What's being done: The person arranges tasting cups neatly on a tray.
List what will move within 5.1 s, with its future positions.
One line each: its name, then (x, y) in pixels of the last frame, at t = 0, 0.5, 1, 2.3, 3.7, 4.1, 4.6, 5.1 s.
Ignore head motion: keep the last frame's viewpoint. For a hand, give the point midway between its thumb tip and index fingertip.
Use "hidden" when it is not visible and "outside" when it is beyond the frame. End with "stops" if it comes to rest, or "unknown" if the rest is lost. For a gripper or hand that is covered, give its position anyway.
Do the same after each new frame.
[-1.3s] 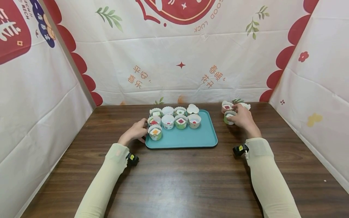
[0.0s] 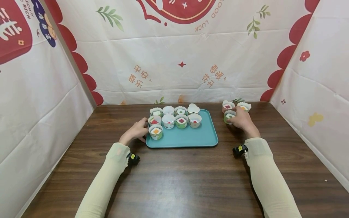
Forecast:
green paper cup with green-centered sushi piece: (230, 117) (229, 118) (229, 117) (223, 116) (220, 115) stops
right hand: (236, 115) (235, 114) (235, 115) (228, 113) (225, 113) stops

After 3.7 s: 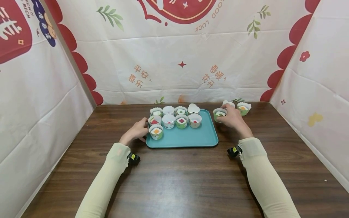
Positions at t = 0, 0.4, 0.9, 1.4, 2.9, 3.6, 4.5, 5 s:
green paper cup with green-centered sushi piece: (220, 115) (219, 115) (219, 115) (218, 116) (217, 116) (215, 115) (206, 114) (197, 115)
right hand: (225, 113) (225, 113) (224, 113) (223, 114) (222, 114) (220, 113) (211, 112) (201, 113)

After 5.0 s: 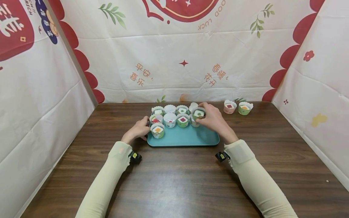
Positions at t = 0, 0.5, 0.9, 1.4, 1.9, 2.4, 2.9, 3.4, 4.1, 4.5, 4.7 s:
green paper cup with green-centered sushi piece: (198, 114) (182, 121) (177, 126) (174, 132) (175, 132) (172, 130) stops
right hand: (203, 113) (186, 121) (181, 125) (179, 130) (182, 130) (180, 128) (190, 117) (215, 106) (227, 104) (233, 103) (236, 103)

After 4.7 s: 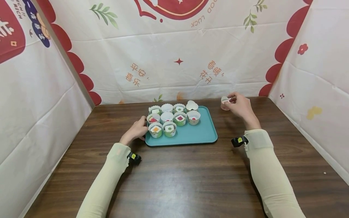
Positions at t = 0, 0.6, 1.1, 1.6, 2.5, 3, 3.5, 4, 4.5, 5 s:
green paper cup with orange-centered sushi piece: (241, 104) (241, 104) (241, 104) (240, 104) (240, 108) (240, 110) (234, 109) (230, 108) (228, 107) (224, 109)
right hand: (232, 99) (250, 97) (248, 104) (248, 107) (247, 111) (246, 113) (241, 110) (238, 107) (235, 107) (232, 108)

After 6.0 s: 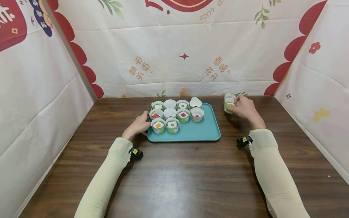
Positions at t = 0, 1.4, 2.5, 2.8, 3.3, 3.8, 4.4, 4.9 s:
green paper cup with orange-centered sushi piece: (230, 106) (215, 104) (188, 123) stops
right hand: (237, 106) (222, 105) (194, 123) (192, 126) (192, 127) (196, 121) (217, 105) (230, 97)

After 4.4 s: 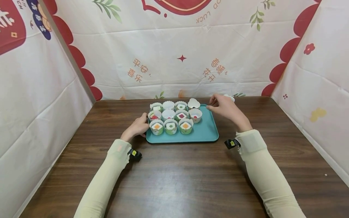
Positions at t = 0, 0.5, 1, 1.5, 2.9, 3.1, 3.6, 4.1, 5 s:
pink paper cup with red-centered sushi piece: (231, 99) (231, 99) (227, 102) (228, 102) (229, 102) (227, 105) (225, 110) stops
right hand: (215, 106) (227, 98) (232, 98) (232, 101) (231, 105) (231, 106) (231, 108) (230, 107) (227, 110)

